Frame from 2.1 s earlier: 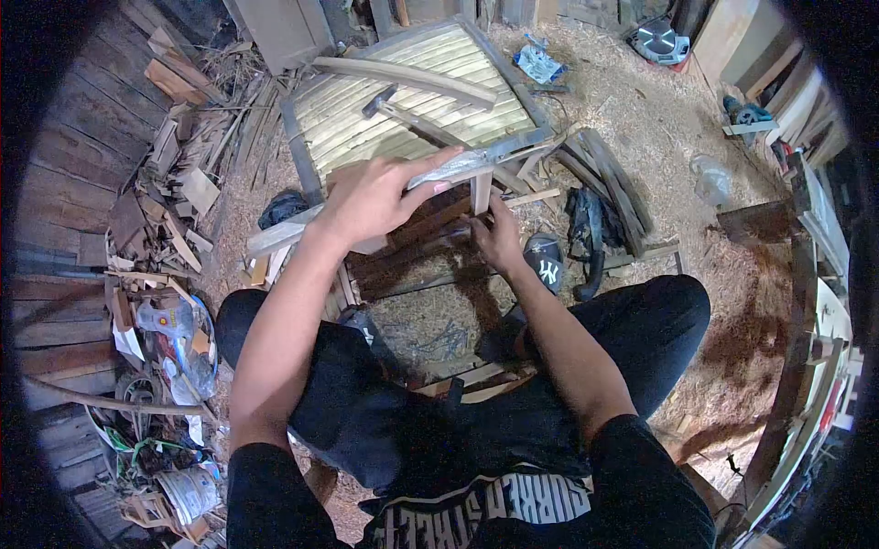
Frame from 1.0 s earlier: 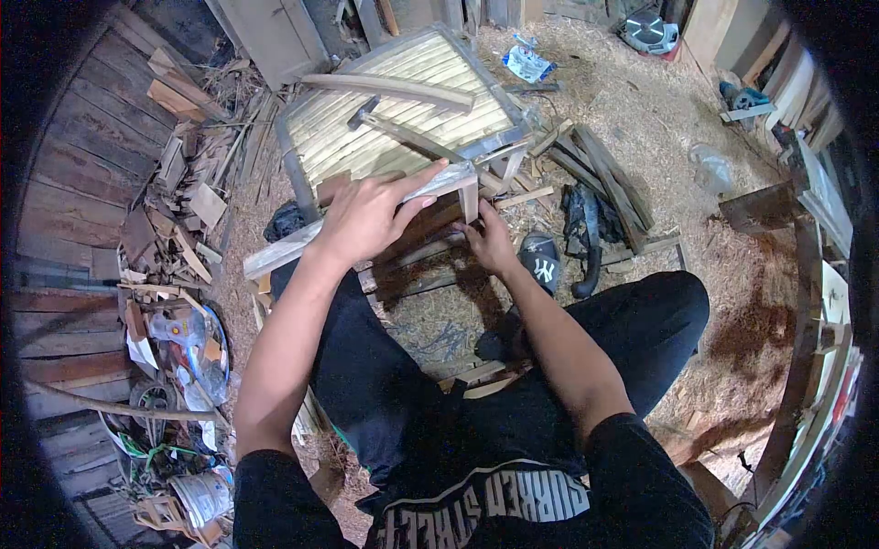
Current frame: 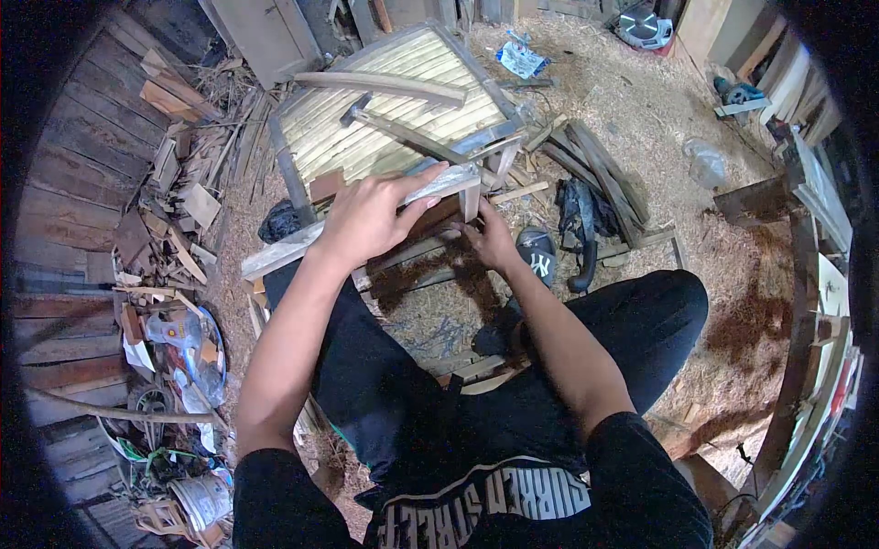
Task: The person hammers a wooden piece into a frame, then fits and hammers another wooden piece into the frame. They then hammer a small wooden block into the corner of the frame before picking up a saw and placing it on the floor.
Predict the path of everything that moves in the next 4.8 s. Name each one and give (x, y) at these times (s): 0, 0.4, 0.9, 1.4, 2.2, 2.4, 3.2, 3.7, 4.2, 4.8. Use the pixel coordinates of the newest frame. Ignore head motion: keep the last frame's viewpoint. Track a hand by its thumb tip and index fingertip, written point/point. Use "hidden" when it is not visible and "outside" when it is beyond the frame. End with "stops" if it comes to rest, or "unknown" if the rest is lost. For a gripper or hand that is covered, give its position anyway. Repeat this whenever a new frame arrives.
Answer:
wooden-handled hammer: (418, 140) (418, 140) (423, 140) (449, 130) (567, 204) (561, 200) (545, 201) (545, 198) (592, 130) (547, 200)
left hand: (429, 202)/(444, 169) (427, 202)/(442, 168) (428, 207)/(441, 172) (427, 206)/(443, 170) (431, 200)/(445, 174) (427, 198)/(440, 176) (433, 201)/(439, 177) (429, 200)/(427, 181) (431, 200)/(429, 182) (432, 207)/(429, 190)
right hand: (454, 224)/(463, 198) (497, 201)/(487, 186) (466, 149)/(473, 147) (493, 144)/(483, 153) (589, 254)/(582, 255) (590, 260)/(587, 240) (619, 266)/(589, 216) (624, 267)/(588, 208) (655, 253)/(624, 184) (627, 265)/(590, 210)

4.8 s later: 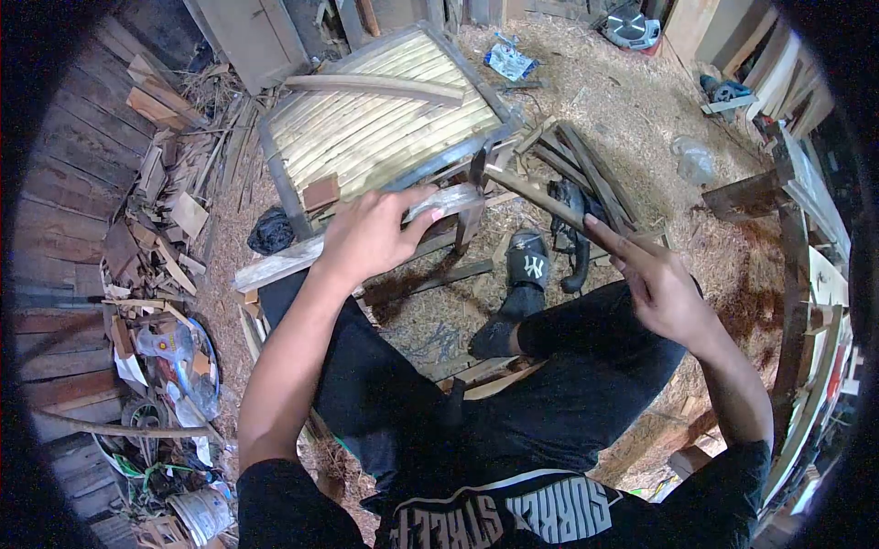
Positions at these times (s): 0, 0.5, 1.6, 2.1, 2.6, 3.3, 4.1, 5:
wooden-handled hammer: (552, 206) (553, 206) (567, 132) (609, 103) (586, 193) (586, 180) (578, 161) (559, 171)
partial frame of joined wooden bars: (360, 233) (360, 234) (365, 239) (370, 245) (375, 244) (381, 242) (386, 245) (395, 264)
left hand: (434, 213)/(429, 196) (435, 217)/(429, 197) (435, 223)/(430, 202) (449, 232)/(445, 211) (455, 237)/(449, 212) (455, 237)/(444, 212) (463, 251)/(454, 228) (474, 255)/(460, 238)
right hand: (629, 268)/(594, 214) (642, 263)/(595, 209) (667, 227)/(612, 163) (679, 217)/(660, 157) (663, 230)/(637, 177) (622, 230)/(610, 216) (616, 199)/(605, 193) (562, 226)/(556, 231)

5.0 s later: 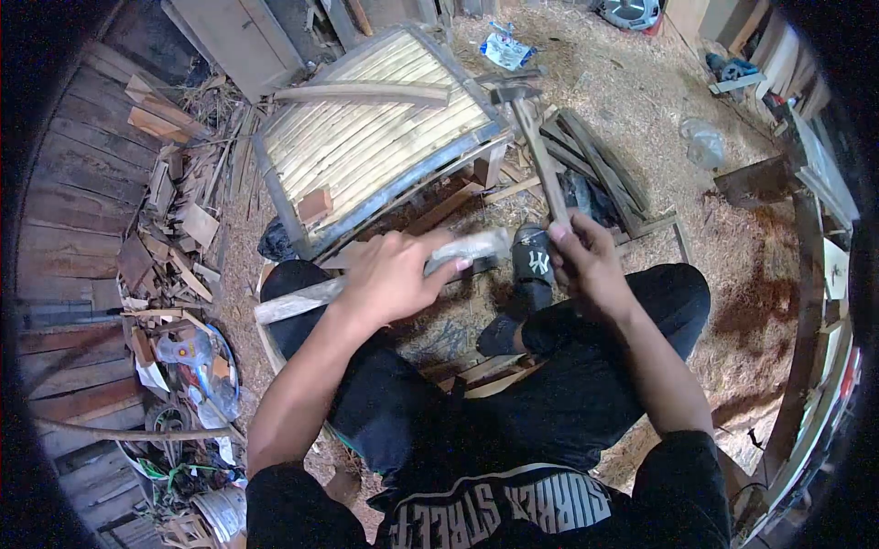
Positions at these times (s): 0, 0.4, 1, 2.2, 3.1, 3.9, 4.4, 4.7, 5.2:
wooden-handled hammer: (545, 172) (498, 170) (493, 161) (498, 255) (463, 252) (471, 248) (470, 257) (479, 255) (524, 246)
partial frame of joined wooden bars: (382, 277) (389, 250) (397, 254) (369, 273) (359, 282) (367, 278) (371, 280) (372, 283) (385, 285)
left hand: (459, 264)/(446, 247) (439, 227)/(424, 212) (441, 217)/(443, 219) (398, 234)/(410, 236) (365, 269)/(385, 246) (373, 269)/(390, 247) (378, 275)/(393, 251) (379, 277)/(393, 255) (382, 284)/(401, 262)
right hand: (550, 230)/(545, 235) (492, 226)/(496, 210) (483, 212)/(484, 201) (529, 332)/(527, 285) (507, 344)/(486, 281) (505, 348)/(491, 281) (494, 347)/(489, 283) (505, 346)/(497, 288) (529, 331)/(534, 275)

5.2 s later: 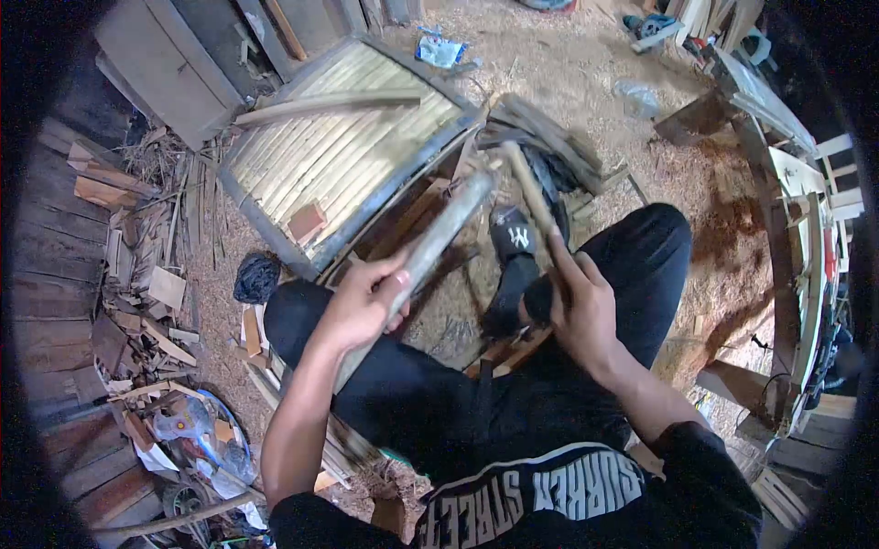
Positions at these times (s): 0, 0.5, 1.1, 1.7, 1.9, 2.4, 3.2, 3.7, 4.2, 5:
wooden-handled hammer: (536, 203) (562, 194) (469, 126) (470, 114) (472, 114) (481, 116) (490, 129) (560, 139) (555, 154) (534, 164)
partial frame of joined wooden bars: (408, 276) (379, 248) (360, 223) (368, 222) (370, 222) (377, 222) (393, 213) (464, 184) (482, 188) (470, 199)
left hand: (408, 274)/(416, 251) (397, 257)/(381, 234) (387, 217)/(371, 195) (391, 213)/(378, 189) (392, 209)/(380, 183) (400, 210)/(383, 192) (422, 207)/(403, 186) (496, 179)/(484, 164) (505, 180)/(495, 174) (485, 183)/(480, 176)
right hand: (557, 279)/(554, 224) (554, 244)/(552, 235) (473, 163)/(462, 139) (477, 154)/(472, 140) (474, 155)/(469, 142) (477, 148)/(471, 135) (491, 146)/(485, 146) (557, 129)/(554, 137) (555, 139)/(552, 149) (527, 155)/(534, 165)

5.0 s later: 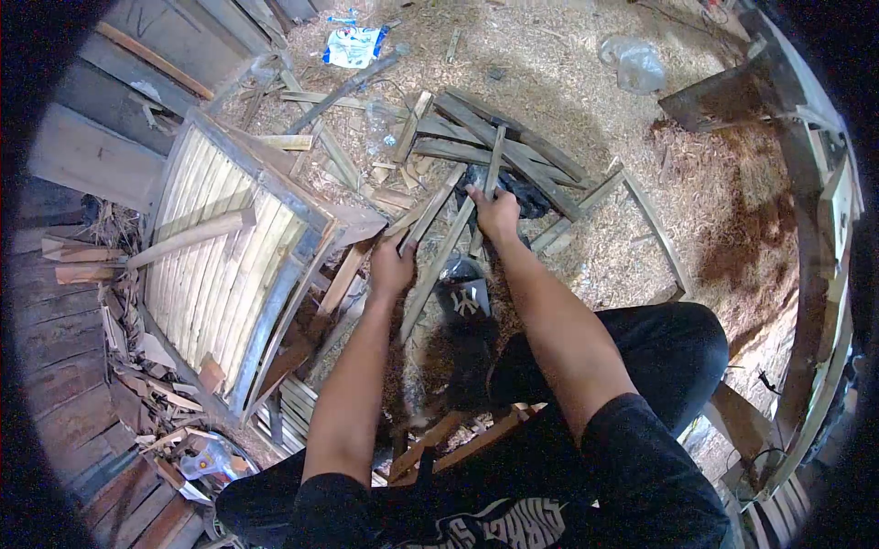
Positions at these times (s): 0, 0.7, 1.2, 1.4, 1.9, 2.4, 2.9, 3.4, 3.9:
wooden-handled hammer: (490, 181) (464, 171) stops
partial frame of joined wooden bars: (422, 224) (425, 202) (409, 231) stops
rectangular wooden frame: (614, 254) (614, 254) (614, 254) (614, 254) (623, 273) (660, 280) (684, 284) (695, 230) (41, 322)
left hand: (413, 239)/(408, 226) (483, 253)/(482, 237) (575, 237)/(573, 227) (581, 218)/(580, 209) (590, 221)/(571, 208) (601, 223)/(582, 207) (601, 220)/(593, 209) (521, 165)/(511, 156) (80, 447)/(77, 435)
right hand: (468, 188)/(483, 194) (762, 272)/(756, 253) (666, 344)/(661, 342) (663, 326)/(660, 325) (657, 318)/(652, 319) (693, 341)/(696, 334) (717, 341)/(721, 330) (762, 304)/(761, 294) unknown

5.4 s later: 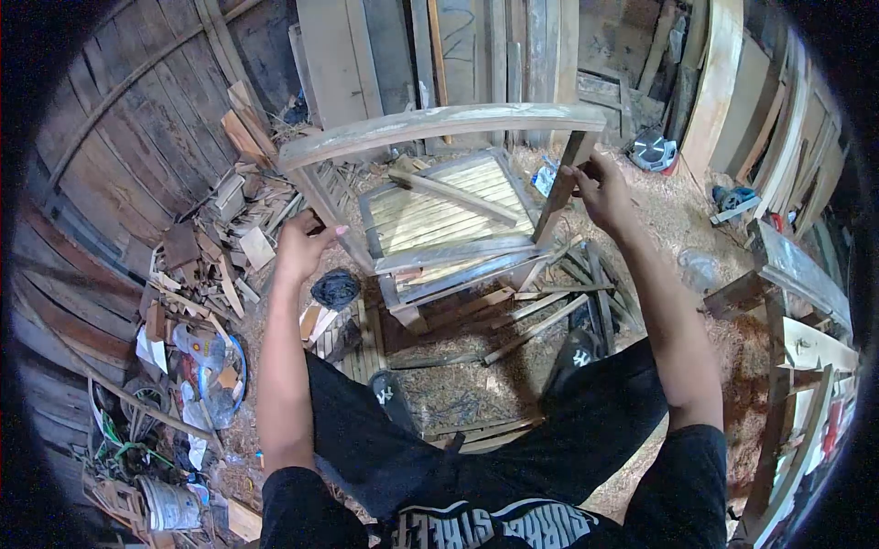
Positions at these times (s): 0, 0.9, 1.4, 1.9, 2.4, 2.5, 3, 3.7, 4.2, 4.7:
rectangular wooden frame: (448, 195) (441, 176) (470, 227) (471, 318) (470, 325) (472, 322) (472, 321) (483, 314) (489, 314) (477, 315)
left hand: (342, 228)/(336, 220) (340, 222)/(330, 216) (340, 281)/(327, 275) (391, 344)/(379, 323) (400, 340)/(387, 330) (402, 338)/(391, 328) (402, 338)/(391, 322) (418, 335)/(410, 325) (424, 330)/(419, 322) (417, 336)/(411, 330)
right hand: (567, 172)/(569, 161) (568, 168)/(568, 160) (617, 212)/(615, 200) (568, 295)/(564, 289) (556, 308)/(556, 301) (560, 308)/(560, 301) (559, 302)/(560, 295) (567, 292)/(568, 286) (573, 292)/(575, 282) (561, 290)/(562, 284)

